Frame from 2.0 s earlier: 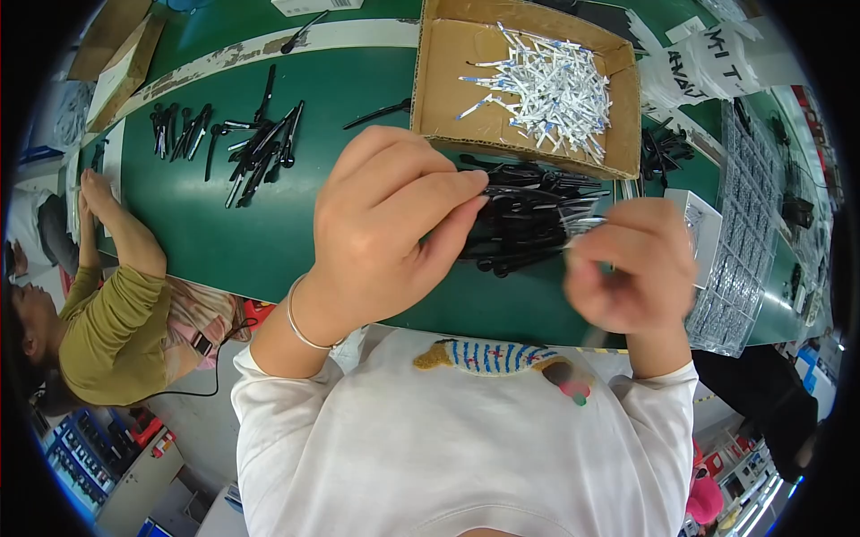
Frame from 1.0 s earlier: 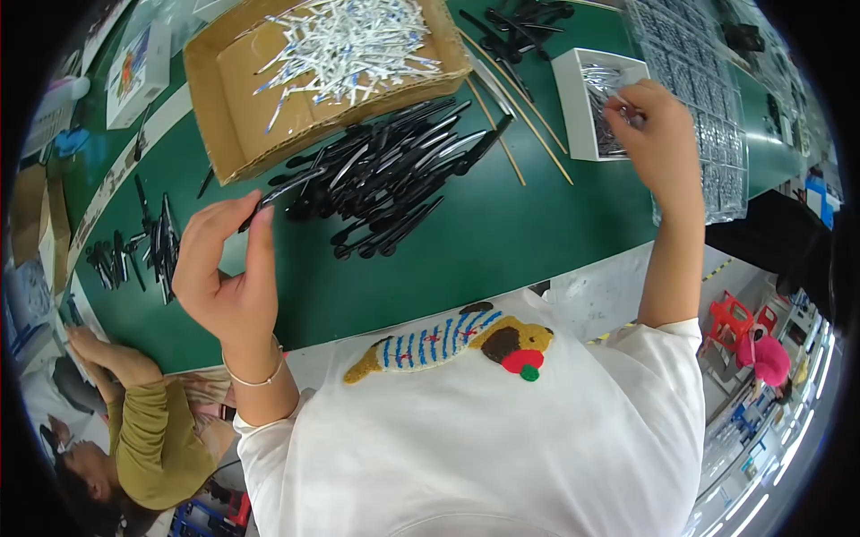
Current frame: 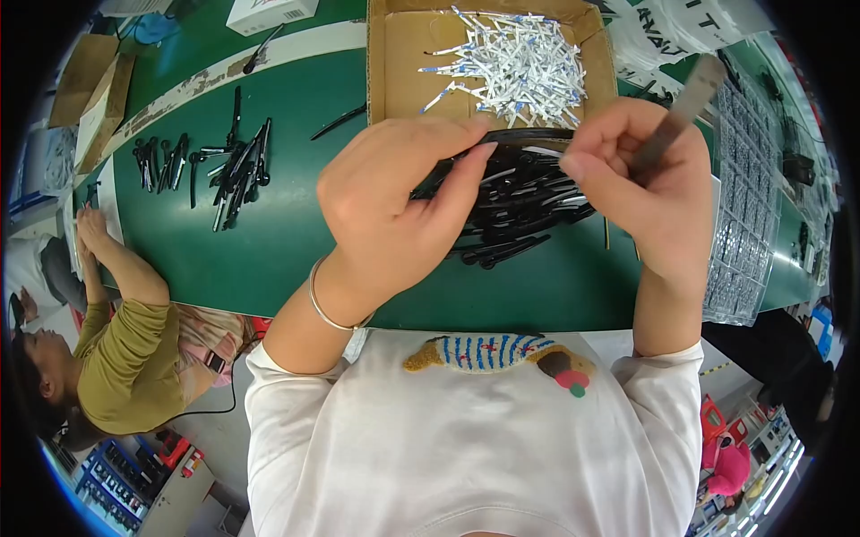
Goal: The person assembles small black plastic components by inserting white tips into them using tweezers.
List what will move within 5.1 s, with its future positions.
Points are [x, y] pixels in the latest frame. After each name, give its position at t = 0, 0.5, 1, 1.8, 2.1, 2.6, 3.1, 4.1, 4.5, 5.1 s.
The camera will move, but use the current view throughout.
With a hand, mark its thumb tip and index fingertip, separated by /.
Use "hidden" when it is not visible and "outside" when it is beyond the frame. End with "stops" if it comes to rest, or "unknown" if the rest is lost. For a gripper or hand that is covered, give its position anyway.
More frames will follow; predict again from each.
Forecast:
metal tweezers: [668, 129] [613, 112] [606, 109] [622, 132] [634, 120] [656, 139] [644, 150] [632, 162] [628, 151] [681, 183]
black plastic arm with round end: [486, 138] [484, 146] [483, 144] [481, 134] [490, 148] [514, 172] [516, 203] [518, 208] [511, 190] [478, 185]
thin silver strip: [540, 150] [508, 145] [505, 140] [503, 137] [513, 151] [524, 170] hidden hidden hidden hidden
left hand: [472, 146]/[467, 129] [477, 147]/[479, 136] [476, 147]/[479, 136] [458, 146]/[443, 126] [463, 164]/[448, 143] [474, 197]/[459, 165] [502, 227]/[506, 208] [509, 233]/[505, 210] [504, 217]/[503, 198] [470, 190]/[476, 157]
right hand: [565, 167]/[577, 160] [538, 152]/[550, 145] [530, 145]/[541, 138] [533, 163]/[541, 120] [542, 173]/[550, 137] [556, 195]/[559, 153] [530, 204]/[515, 173] [542, 209]/[524, 187] [523, 193]/[516, 177] [711, 142]/[579, 162]

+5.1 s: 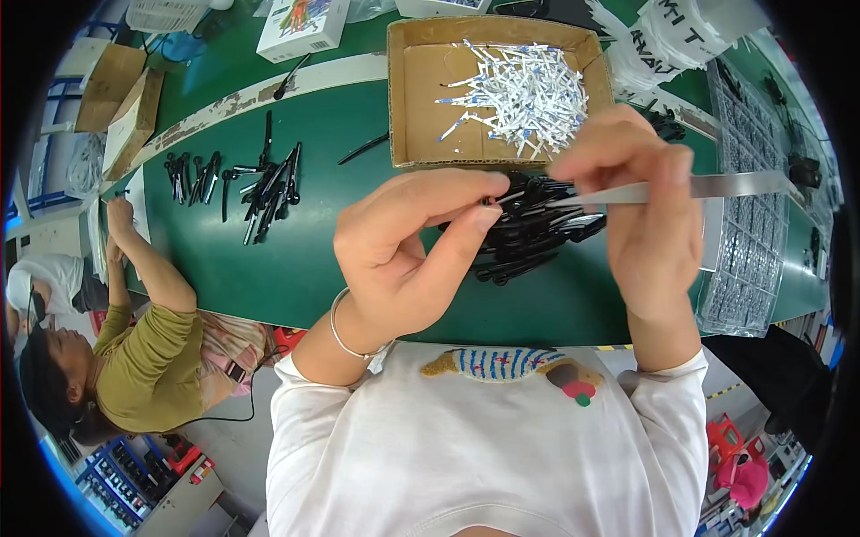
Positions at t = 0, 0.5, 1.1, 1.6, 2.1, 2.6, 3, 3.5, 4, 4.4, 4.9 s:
metal tweezers: [658, 192] [599, 294] [608, 307] [616, 299] [610, 309] [611, 313] [690, 254] [590, 276] [597, 287] [607, 181] [615, 198]
black plastic arm with round end: [486, 203] [497, 232] [511, 238] [507, 224] [508, 225] [513, 226] [510, 228] [453, 196] [458, 203] [456, 197] [457, 192]
left hand: [480, 207]/[484, 179] [478, 231]/[489, 198] [480, 231]/[500, 205] [488, 219]/[495, 190] [486, 216]/[493, 188] [488, 216]/[501, 194] [491, 219]/[500, 193] [429, 215]/[440, 170] [463, 223]/[465, 184] [467, 219]/[465, 174] [467, 218]/[467, 175]
right hand: [681, 152]/[571, 180] [567, 264]/[563, 266] [563, 261]/[565, 273] [567, 255]/[568, 264] [560, 257]/[563, 262] [561, 266]/[565, 267] [638, 225]/[617, 212] [501, 233]/[504, 212] [519, 248]/[534, 230] [510, 238]/[532, 244] [504, 241]/[538, 247]

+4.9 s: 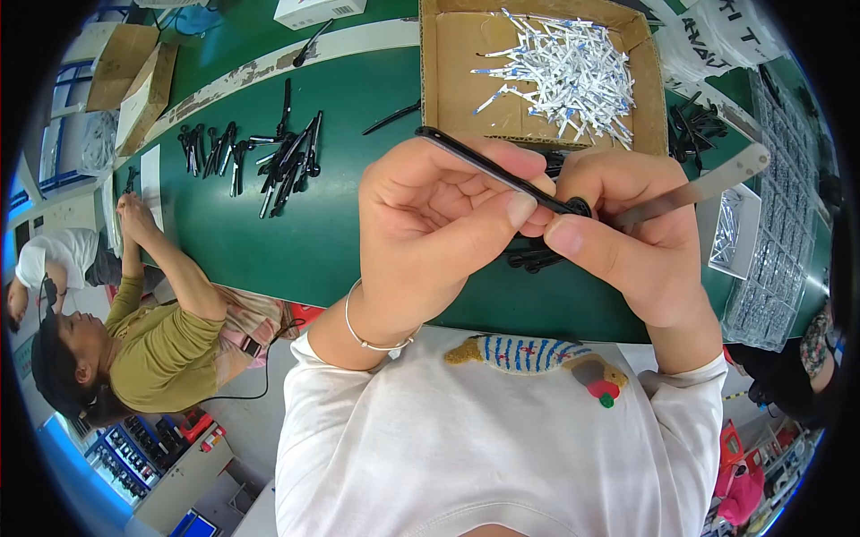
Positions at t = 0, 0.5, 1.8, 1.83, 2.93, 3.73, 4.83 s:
metal tweezers: [675, 199] [674, 220] [612, 232] [612, 233] [628, 232] [604, 234] [611, 248]
black plastic arm with round end: [503, 175] [498, 173] [504, 252] [505, 253] [501, 252] [507, 255] [510, 269]
thin silver strip: [484, 168] [479, 168] hidden hidden [526, 247] [523, 253] [530, 267]
left hand: [514, 205]/[518, 156] [509, 211]/[512, 162] [514, 236]/[501, 219] [514, 237]/[501, 221] [522, 237]/[516, 220] [516, 245]/[503, 229] [525, 265]/[508, 242]
right hand: [553, 234]/[586, 242] [552, 245]/[575, 233] [613, 242]/[640, 214] [614, 243]/[642, 215] [639, 245]/[663, 223] [616, 254]/[637, 227] [620, 267]/[644, 240]

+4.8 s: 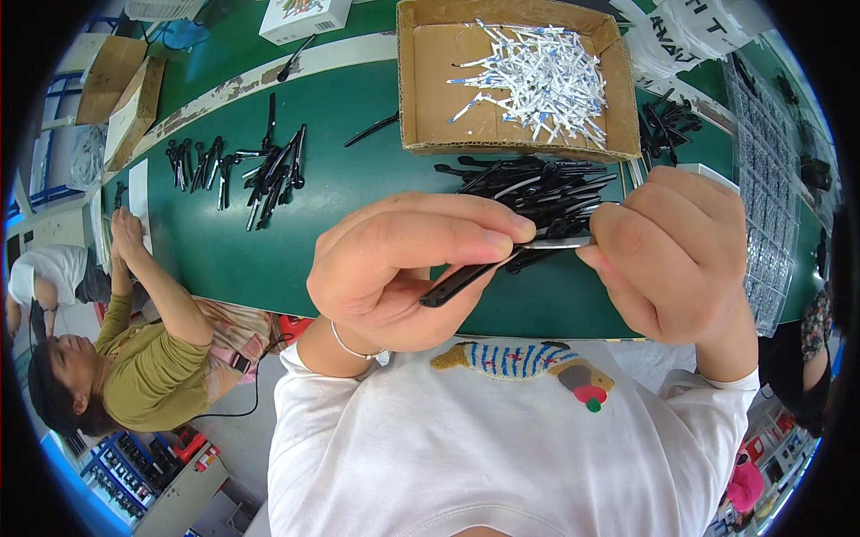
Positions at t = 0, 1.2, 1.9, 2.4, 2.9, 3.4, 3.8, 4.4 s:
metal tweezers: [583, 242] [618, 254] [606, 144] [591, 140] [586, 138] [592, 146] [589, 147] [628, 184]
black plastic arm with round end: [484, 264] [472, 276] [534, 199] [535, 197] [532, 191] [531, 184] [537, 183] [552, 253]
thin silver strip: [503, 262] [500, 273] [539, 192] [536, 186] [532, 180] [529, 174] [535, 171] hidden
left hand: [499, 261]/[479, 238] [495, 275]/[475, 253] [524, 234]/[523, 194] [529, 231]/[528, 203] [527, 219]/[530, 190] [516, 213]/[529, 187] [516, 210]/[526, 182] [528, 271]/[537, 255]
right hand: [594, 260]/[615, 232] [621, 263]/[629, 233] [554, 167]/[533, 155] [554, 154]/[518, 156] [545, 167]/[507, 156] [542, 205]/[513, 158] [541, 227]/[516, 157] [576, 215]/[573, 202]

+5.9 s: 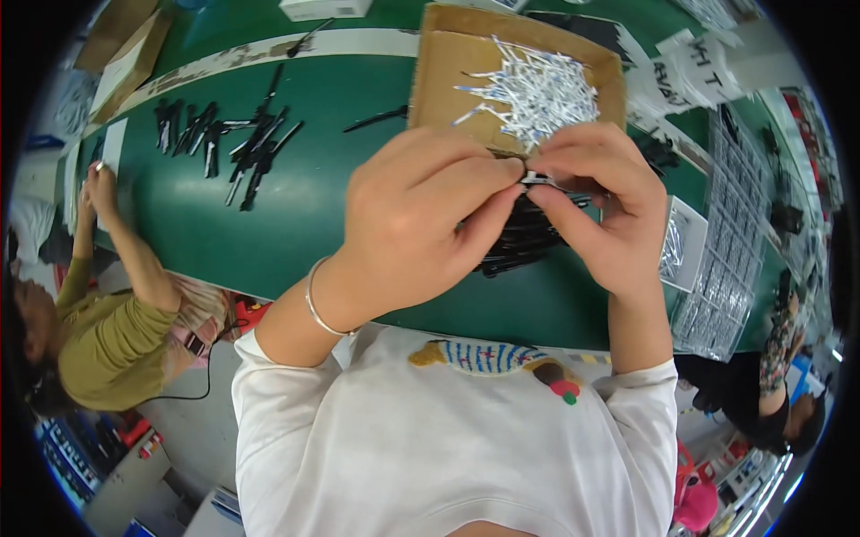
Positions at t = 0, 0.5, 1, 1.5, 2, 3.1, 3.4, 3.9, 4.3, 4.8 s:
metal tweezers: hidden [690, 201] [657, 224] [624, 245] [591, 264] [649, 189] [646, 179] [635, 170] [632, 175] [622, 243]
black plastic arm with round end: [529, 179] [484, 172] [495, 163] [505, 154] [556, 136] [529, 154] [533, 158] stops
thin silver strip: hidden hidden hidden hidden [575, 176] [554, 161] stops
left hand: [497, 183]/[503, 174] [482, 173]/[488, 159] unknown
right hand: [541, 193]/[545, 163] [630, 164]/[634, 144] [685, 228]/[693, 222] [694, 244]/[698, 242] [604, 215]/[613, 199] [588, 176]/[596, 169] [587, 170]/[596, 166] [583, 163]/[593, 171] [579, 167]/[593, 175] [574, 179]/[592, 162]

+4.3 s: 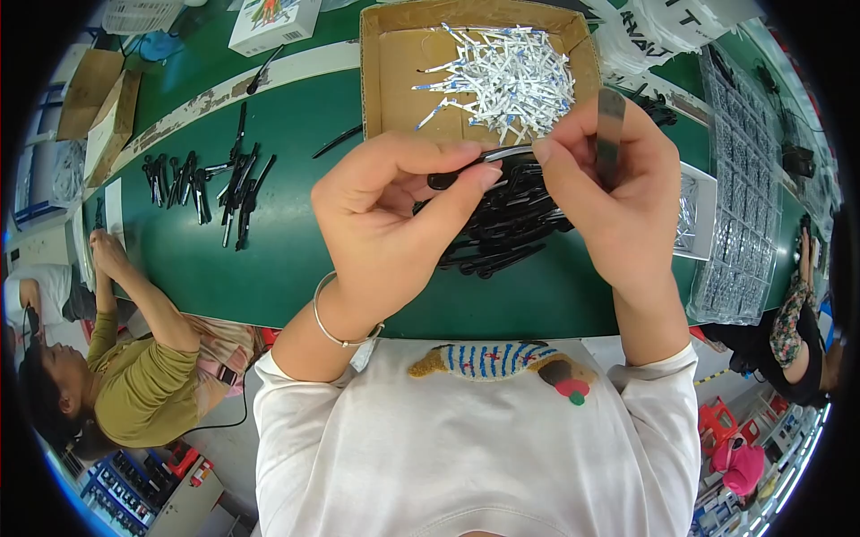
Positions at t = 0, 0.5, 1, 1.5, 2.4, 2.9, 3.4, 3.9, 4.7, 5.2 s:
metal tweezers: [607, 150] [604, 234] [666, 181] [666, 187] [650, 151] [620, 144] [584, 145] [571, 145] [610, 222] [593, 275]
black plastic arm with round end: [486, 157] [487, 157] [504, 174] [502, 189] [507, 193] [509, 181] [496, 186] [500, 192] [502, 210] [511, 220]
thin silver strip: [509, 152] [507, 156] [525, 165] hidden hidden hidden hidden hidden hidden hidden
left hand: [477, 179]/[466, 156] [458, 161]/[452, 142] [482, 187]/[498, 166] [491, 208]/[490, 189] [496, 217]/[491, 199] [490, 200]/[485, 179] [478, 209]/[466, 194] [498, 219]/[484, 198] [485, 215]/[495, 189] [476, 222]/[495, 196]
right hand: [543, 153]/[562, 159] [540, 168]/[551, 147] [547, 175]/[562, 123] [551, 183]/[576, 159] [545, 178]/[566, 153] [525, 171]/[524, 160] [515, 178]/[498, 158] [512, 172]/[502, 167] [615, 239]/[625, 210] [584, 304]/[594, 277]

